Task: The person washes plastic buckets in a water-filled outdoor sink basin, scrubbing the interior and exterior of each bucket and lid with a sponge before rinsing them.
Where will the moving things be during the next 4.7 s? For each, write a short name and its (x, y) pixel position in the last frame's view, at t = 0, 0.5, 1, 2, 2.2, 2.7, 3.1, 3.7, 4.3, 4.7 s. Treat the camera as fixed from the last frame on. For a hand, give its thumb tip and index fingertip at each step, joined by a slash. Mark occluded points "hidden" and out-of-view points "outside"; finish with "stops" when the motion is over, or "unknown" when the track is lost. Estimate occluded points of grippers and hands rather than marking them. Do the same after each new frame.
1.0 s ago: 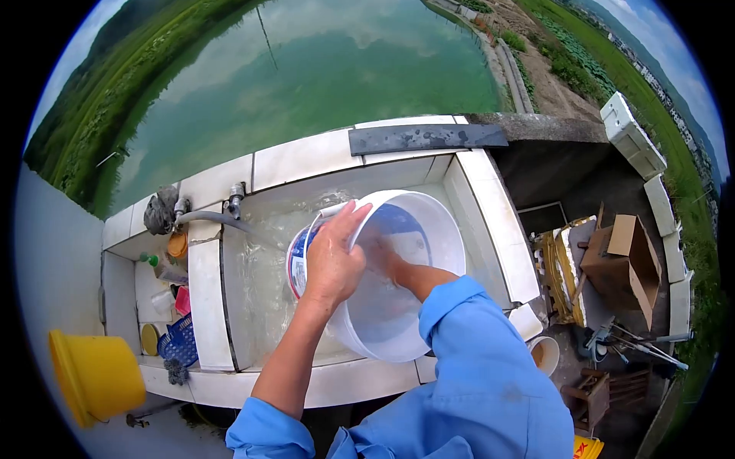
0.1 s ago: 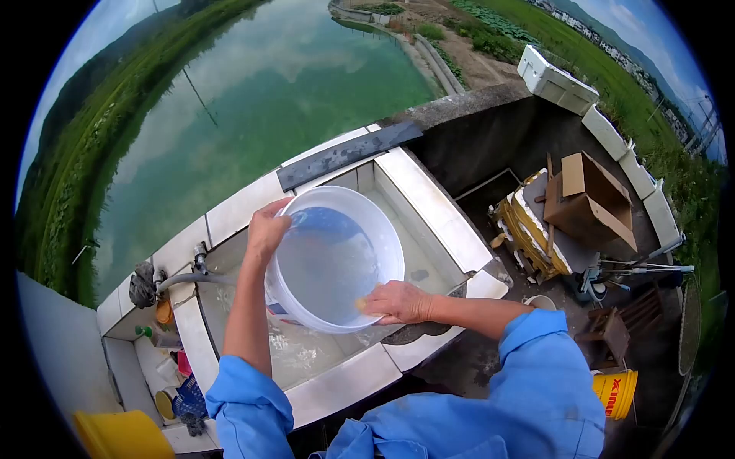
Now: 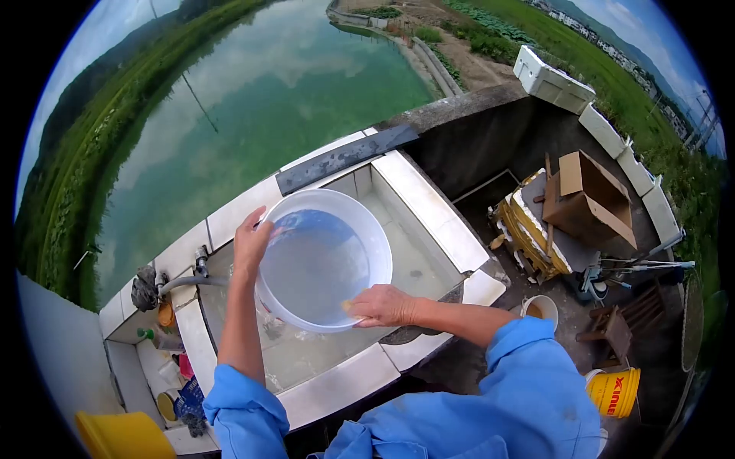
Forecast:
white plastic bucket with blue and red label: (322, 260) (316, 259) (320, 251) (323, 266) (319, 266) (320, 264) (317, 260) (295, 257) (289, 260) (298, 275)
tan scrubbing sponge: (348, 305) hidden hidden (337, 218) (351, 290) (313, 204) (329, 323) hidden hidden (330, 213)
left hand: (268, 234)/(266, 213) (262, 284)/(251, 241) (282, 285)/(256, 260) (282, 239)/(299, 211) (274, 241)/(289, 211) (290, 217)/(284, 207) (280, 216)/(278, 208) (281, 230)/(278, 221) (259, 242)/(253, 232) (247, 246)/(242, 239)
right hand: (358, 326)/(354, 313) (309, 339)/(312, 324) (295, 309)/(306, 306) (352, 241)/(343, 235) (356, 304)/(350, 301) (327, 219)/(319, 213) (322, 316)/(314, 319) (270, 264)/(265, 265) (273, 271)/(267, 272) (334, 200)/(325, 201)

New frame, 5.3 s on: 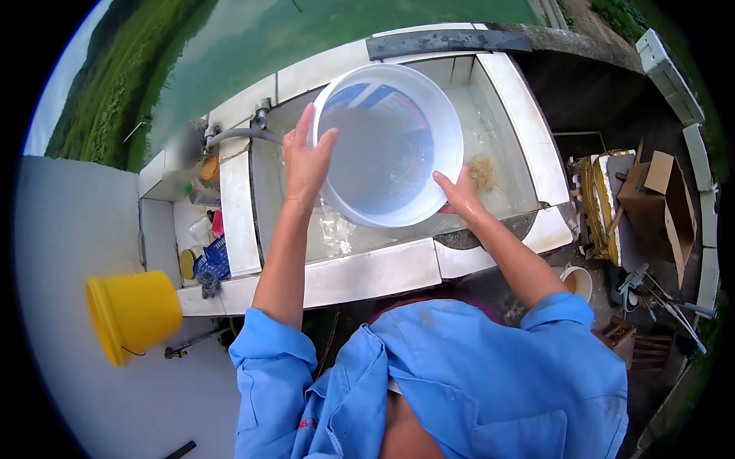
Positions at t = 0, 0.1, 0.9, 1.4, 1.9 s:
white plastic bucket with blue and red label: (382, 147) (385, 149) (387, 146) (336, 139) (306, 94)
left hand: (329, 130)/(313, 105) (331, 144)/(304, 119) (454, 110)/(441, 89) (469, 100)/(461, 85) (461, 117)/(452, 99)
right hand: (435, 173)/(439, 172) (444, 172)/(447, 169) (436, 183)/(429, 189) (399, 169)/(386, 173) (371, 147)/(358, 146)

